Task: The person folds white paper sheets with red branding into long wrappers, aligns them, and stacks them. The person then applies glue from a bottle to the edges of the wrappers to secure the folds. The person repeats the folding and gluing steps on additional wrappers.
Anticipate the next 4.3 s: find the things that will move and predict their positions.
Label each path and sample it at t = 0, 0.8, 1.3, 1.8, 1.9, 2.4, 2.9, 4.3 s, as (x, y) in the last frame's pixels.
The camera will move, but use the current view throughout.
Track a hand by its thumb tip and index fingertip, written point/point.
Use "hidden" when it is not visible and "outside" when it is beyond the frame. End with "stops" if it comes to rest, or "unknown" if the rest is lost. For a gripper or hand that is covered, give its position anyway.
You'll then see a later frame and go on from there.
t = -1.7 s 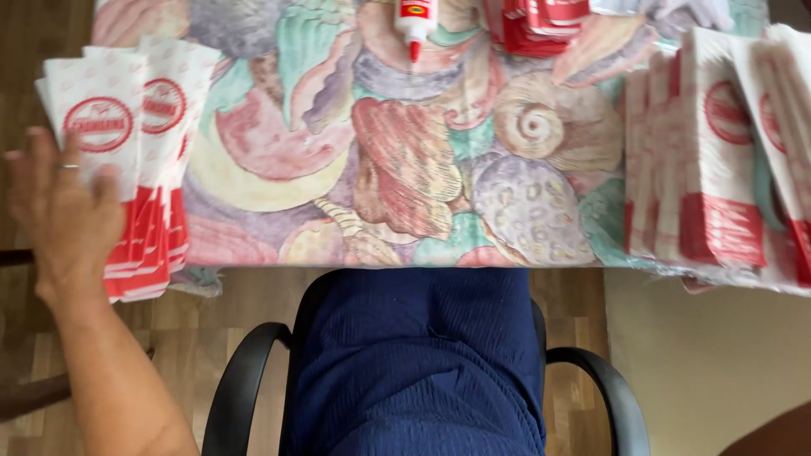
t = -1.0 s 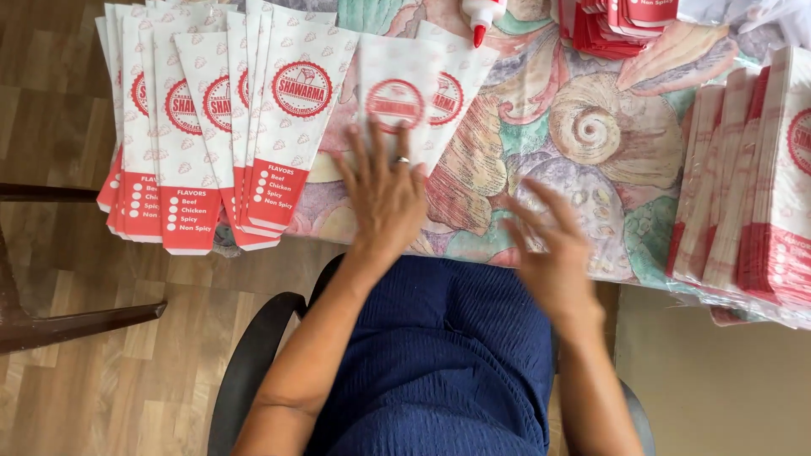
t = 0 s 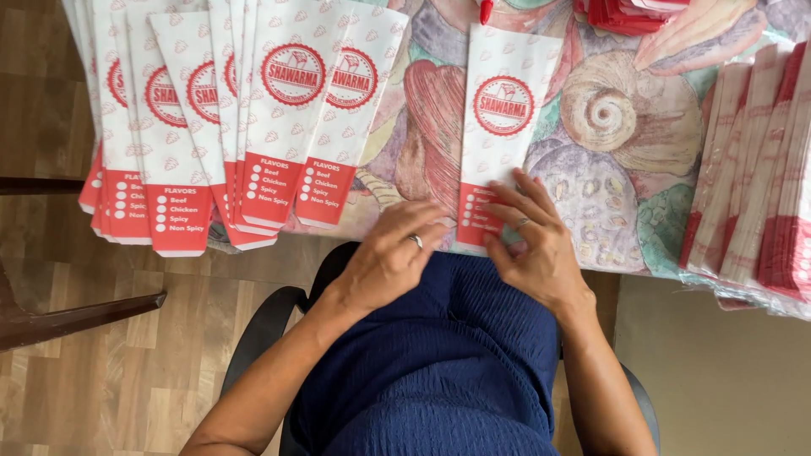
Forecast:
white and red shawarma wrapper: (499, 134) (516, 136) (515, 137) (523, 137) (546, 146) (667, 162) (664, 157) (659, 158)
white and red shawarma wrapper: (343, 111) (343, 111) (343, 111) (343, 111) (343, 111) (435, 128) (492, 139) (527, 140)
left hand: (443, 237)/(451, 227) (491, 251)/(489, 244) (494, 239)/(489, 236) (459, 231)/(480, 227) (403, 206)/(431, 188) (429, 203)/(457, 169) (479, 252)/(481, 240) (503, 245)/(529, 221)
right hand: (484, 235)/(481, 208) (506, 250)/(508, 250) (503, 240)/(512, 239) (502, 237)/(501, 216) (526, 242)/(526, 219) (645, 258)/(643, 228) (487, 259)/(493, 251) (645, 254)/(651, 239)

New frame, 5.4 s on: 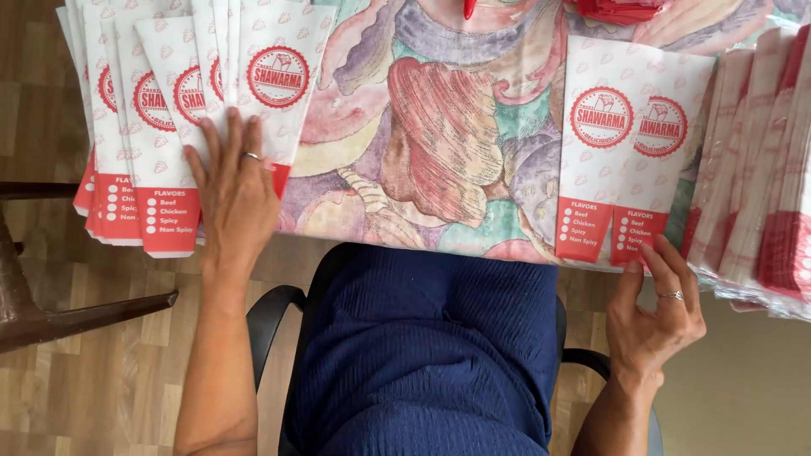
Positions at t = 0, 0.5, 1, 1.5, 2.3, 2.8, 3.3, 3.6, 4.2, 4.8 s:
white and red shawarma wrapper: (271, 110) (465, 133) (504, 126) (512, 135) (511, 134) (506, 145) (510, 148) (513, 151) (509, 149) (515, 138)
white and red shawarma wrapper: hidden (423, 95) (439, 142) (435, 148) stops
left hand: (273, 161)/(264, 114) (441, 193)/(447, 136) (435, 199)/(445, 182) (489, 255)/(489, 244) (476, 240)/(492, 234) (493, 242)/(500, 226) (483, 237)/(502, 224) (485, 241)/(504, 217) (487, 246)/(500, 219) (494, 242)/(516, 213)
right hand: (643, 255)/(642, 247) (460, 232)/(459, 209) (499, 237)/(503, 220) (499, 253)/(504, 245) (505, 245)/(510, 237) (509, 257)/(497, 243) (505, 261)/(505, 240) (513, 264)/(507, 244) (510, 257)/(508, 237) (607, 256)/(613, 241)

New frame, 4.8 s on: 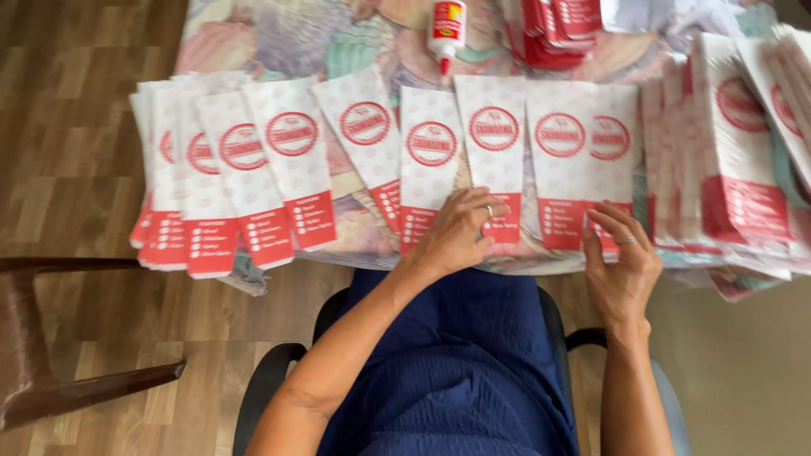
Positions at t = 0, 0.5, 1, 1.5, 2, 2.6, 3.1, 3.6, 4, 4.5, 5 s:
white and red shawarma wrapper: (495, 157) (512, 160) (514, 163) (518, 159) stops
white and red shawarma wrapper: (427, 172) (427, 172) (427, 172) (427, 172) (443, 174) (460, 166) (458, 156) (458, 155) (459, 155) (471, 159) (471, 155)
left hand: (492, 242)/(506, 212) (502, 243)/(520, 215) (511, 234)/(523, 212) (477, 213)/(485, 206) (434, 218)/(437, 184) (458, 252)/(462, 242) (453, 243)/(452, 239) (448, 233)/(452, 225) (453, 238)/(456, 226) (466, 239)/(482, 219) (487, 234)/(487, 214)
right hand: (586, 228)/(586, 212) (548, 232)/(555, 217) (548, 235)/(557, 218) (548, 224)/(558, 216) (448, 249)/(442, 221) (475, 257)/(478, 247) (466, 243)/(467, 238) (467, 234)/(472, 232) (476, 237)/(472, 229) (512, 238)/(518, 222) (506, 236)/(512, 220)

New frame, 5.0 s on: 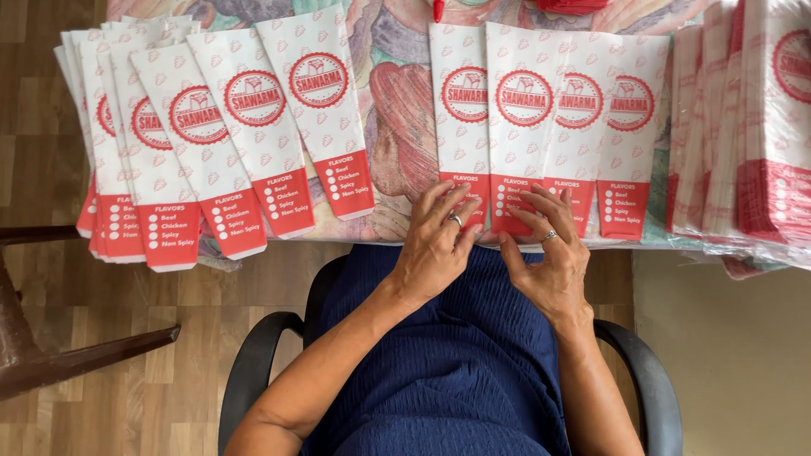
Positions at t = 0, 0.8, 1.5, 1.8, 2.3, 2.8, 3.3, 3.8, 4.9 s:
white and red shawarma wrapper: (328, 114) (414, 128) (406, 126) (407, 126) (408, 128) (413, 127) stops
white and red shawarma wrapper: (266, 132) (266, 132) (266, 132) (266, 132) (266, 132) (269, 129) (369, 125) stops
left hand: (479, 223)/(480, 201) (419, 212)/(434, 172) (408, 237)/(403, 224) (403, 234)/(402, 227) (408, 223)/(404, 215) (305, 209)/(306, 163) (377, 212)/(389, 164) (358, 233)/(355, 222) (346, 219)/(350, 204)
right hand: (500, 229)/(508, 211) (466, 225)/(468, 208) (421, 238)/(426, 227) (419, 234)/(422, 231) (417, 225)/(422, 222) (428, 229)/(416, 221) (427, 229)/(412, 218) (399, 227)/(397, 220) (374, 225)/(374, 218)

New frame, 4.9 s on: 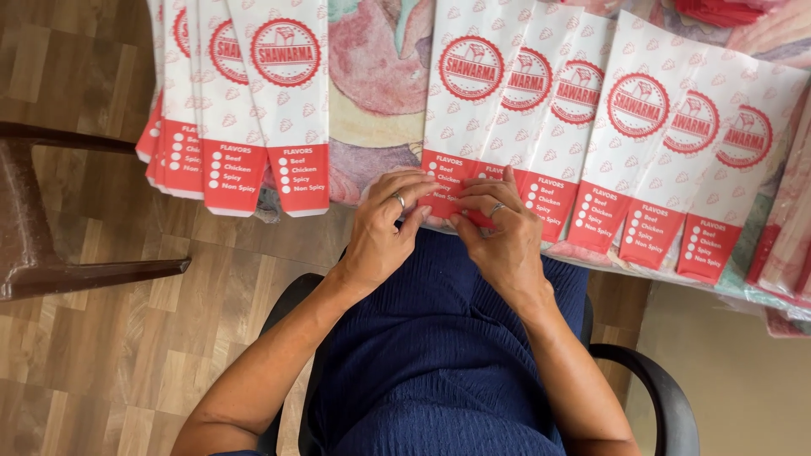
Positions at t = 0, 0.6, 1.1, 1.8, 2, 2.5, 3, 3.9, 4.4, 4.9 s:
white and red shawarma wrapper: (291, 95) (291, 95) (386, 90) (400, 94) stops
white and red shawarma wrapper: (232, 99) (232, 99) (232, 99) (232, 99) (232, 99) (232, 99) (232, 99) (241, 86) (352, 78) (338, 78)
left hand: (428, 201)/(439, 187) (364, 180)/(378, 145) (403, 184)/(432, 123) (410, 175)/(436, 129) (401, 180)/(422, 161) (368, 205)/(367, 198) (373, 192)/(372, 187) (262, 147)/(253, 99) (340, 152)/(348, 109) (323, 171)/(329, 154)
right hand: (453, 213)/(457, 205) (455, 219)/(454, 205) (455, 220)/(455, 202) (456, 220)/(451, 193) (454, 218)/(451, 195) (383, 209)/(391, 200) (388, 198)/(393, 197) (399, 204)/(389, 193) (398, 203)/(384, 189) (380, 196)/(369, 186)

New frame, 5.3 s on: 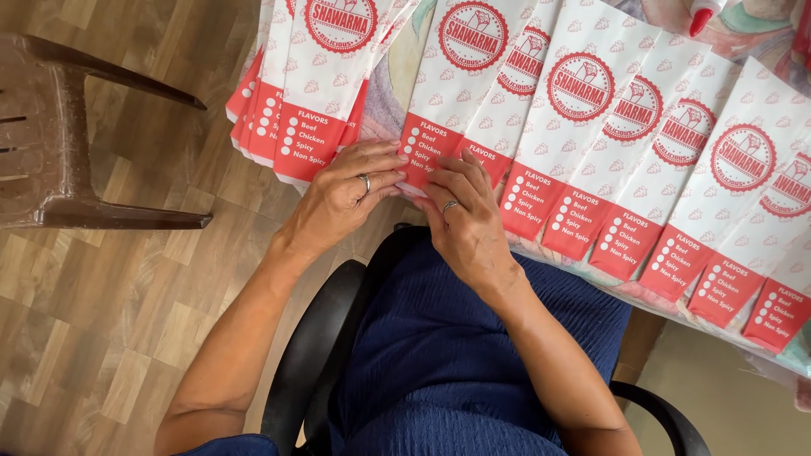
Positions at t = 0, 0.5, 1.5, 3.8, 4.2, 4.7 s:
white and red shawarma wrapper: (788, 281) (788, 281) (788, 281) (788, 281) (788, 281) outside
pile of shawarma wrappers: (310, 73) (310, 73) (319, 72) (463, 49) hidden hidden
white glue bottle with red tip: (706, 11) (706, 11) (706, 11) hidden outside outside
left hand: (401, 185)/(403, 180) (406, 170)/(406, 169) (342, 112)/(261, 8) (668, 208)/(685, 195) (796, 338)/(793, 332) (757, 348)/(773, 334)
right hand: (415, 195)/(425, 189) (420, 184)/(429, 186) (438, 186)/(431, 181) unknown

